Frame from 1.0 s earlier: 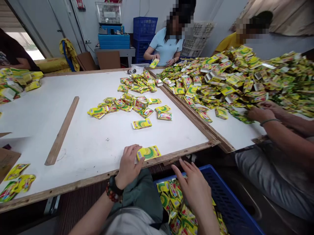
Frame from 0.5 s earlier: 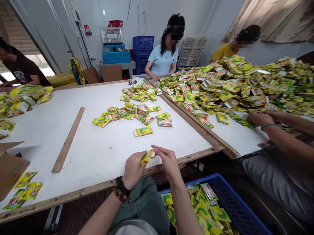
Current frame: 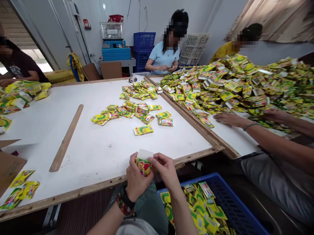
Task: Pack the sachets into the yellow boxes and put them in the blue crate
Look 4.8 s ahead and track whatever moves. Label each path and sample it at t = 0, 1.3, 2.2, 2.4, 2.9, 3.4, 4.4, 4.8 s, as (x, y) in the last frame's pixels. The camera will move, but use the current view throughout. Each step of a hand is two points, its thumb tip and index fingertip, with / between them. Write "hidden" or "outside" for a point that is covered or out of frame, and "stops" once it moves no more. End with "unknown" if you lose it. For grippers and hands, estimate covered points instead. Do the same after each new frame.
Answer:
small yellow box: (143, 131) (143, 131) (137, 156) (143, 161) (145, 163) (145, 158) hidden hidden
small yellow box: hidden hidden hidden (178, 129) (178, 129) (178, 129) (156, 166) (152, 168)
left hand: (149, 167)/(136, 151) (147, 167)/(145, 160) (148, 161)/(130, 145) (150, 167)/(137, 150) (153, 169)/(147, 157) (152, 171)/(148, 159) (155, 170)/(155, 156) (154, 171)/(148, 158)
right hand: (148, 158)/(149, 161) (142, 170)/(135, 159) (142, 160)/(134, 149) (149, 155)/(140, 158) (146, 158)/(143, 152) (146, 169)/(139, 158) (156, 163)/(151, 164) (151, 162)/(148, 155)

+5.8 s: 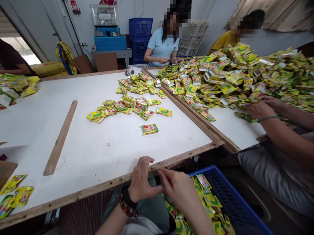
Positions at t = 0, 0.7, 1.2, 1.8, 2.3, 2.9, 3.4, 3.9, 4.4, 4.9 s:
wooden stick: (61, 136) (61, 136) (61, 136) (61, 136) (61, 136) (61, 136) (64, 131) (99, 95) (117, 86) (117, 96)
small yellow box: (149, 129) (140, 153) (151, 167) (151, 166) (147, 165) hidden hidden hidden hidden hidden
pile of yellow boxes: (129, 103) (129, 103) (129, 103) (129, 103) (129, 103) (129, 103) (129, 103) (129, 103) (136, 104) (137, 109)
left hand: (161, 180)/(154, 162) (146, 156)/(134, 143) (157, 170)/(145, 155) (159, 173)/(151, 157) (153, 168)/(151, 161) (155, 179)/(147, 157) (64, 146)/(61, 144) (96, 104)/(96, 102) (110, 93)/(110, 91) (109, 104)/(110, 102)
right hand: (158, 171)/(155, 174) (144, 155)/(140, 144) (157, 162)/(147, 164) (153, 168)/(149, 159) (149, 169)/(144, 158) (165, 179)/(157, 167) unknown

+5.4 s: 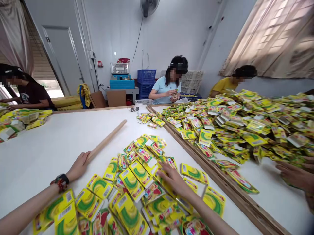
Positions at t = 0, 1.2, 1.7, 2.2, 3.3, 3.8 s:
wooden stick: (102, 145) (120, 132) (137, 120) (145, 123) (132, 118) (131, 118)
pile of yellow boxes: (137, 189) (147, 174) stops
left hand: (90, 158)/(92, 152) (109, 141)/(112, 137) (131, 124)/(134, 121) (134, 128)/(137, 125) (128, 122)/(131, 119) (129, 122)/(131, 119)
right hand: (158, 171)/(158, 162) (176, 171)/(173, 163) (179, 172)/(177, 161) (180, 173)/(177, 161) stops

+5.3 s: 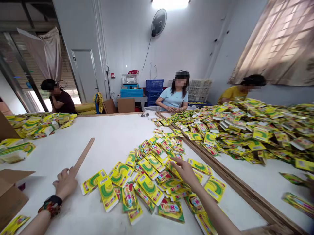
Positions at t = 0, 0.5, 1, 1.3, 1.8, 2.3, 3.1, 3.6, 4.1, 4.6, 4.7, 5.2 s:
wooden stick: (78, 164) (72, 171) stops
pile of yellow boxes: (150, 175) (150, 175) (150, 175) (150, 175) (150, 175) (160, 189) (149, 180) stops
small yellow box: hidden hidden hidden hidden hidden hidden hidden hidden (157, 157) outside outside outside
left hand: (73, 177)/(74, 167) (136, 141)/(134, 136) (136, 141)/(135, 135) (136, 141)/(135, 134) (136, 140)/(134, 136) (137, 144)/(138, 141) unknown
right hand: (171, 160)/(168, 158) (156, 124)/(160, 119) (153, 120)/(157, 120) (151, 126)/(151, 125) (157, 125)/(163, 125) (150, 140)/(155, 139) (157, 139)/(160, 137) (160, 136)/(162, 134) (162, 160)/(159, 158) outside outside/(164, 222) outside/(162, 229)

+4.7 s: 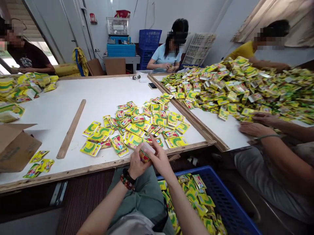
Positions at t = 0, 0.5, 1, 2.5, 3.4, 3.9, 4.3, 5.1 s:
small yellow box: (133, 140) (133, 140) (133, 140) (146, 158) (141, 151) (150, 161) hidden hidden
small yellow box: hidden hidden hidden (134, 144) (134, 144) (134, 144) (140, 143) (140, 151)
left hand: (150, 158)/(142, 145) (151, 158)/(143, 144) (147, 153)/(143, 145) (150, 160)/(143, 151) (148, 157)/(143, 144) (148, 160)/(146, 144) (137, 145)/(141, 140) (146, 155)/(141, 143)
right hand: (146, 149)/(145, 137) (146, 148)/(144, 142) (140, 151)/(135, 144) (146, 152)/(141, 150) (142, 152)/(139, 146) (156, 161)/(151, 153) (144, 153)/(145, 142) (138, 149)/(135, 144)

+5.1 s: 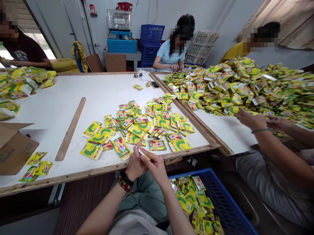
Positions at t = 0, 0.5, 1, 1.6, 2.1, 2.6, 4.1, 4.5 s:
small yellow box: (121, 148) (121, 148) (125, 153) (142, 158) (147, 158) (143, 156) hidden hidden
small yellow box: (92, 151) (92, 151) (92, 151) (92, 151) (92, 151) (92, 151) (144, 162) (146, 159)
left hand: (150, 159)/(144, 147) (148, 159)/(147, 151) (125, 143)/(124, 142) (148, 159)/(140, 145) (154, 163)/(147, 148) (150, 162)/(149, 151) (150, 165)/(144, 152) (150, 164)/(143, 148)
right hand: (142, 154)/(139, 148) (141, 156)/(137, 148) (161, 168)/(160, 158) (150, 159)/(146, 153) (146, 157)/(144, 150) (146, 161)/(142, 152) (143, 157)/(140, 148) (143, 153)/(140, 146)

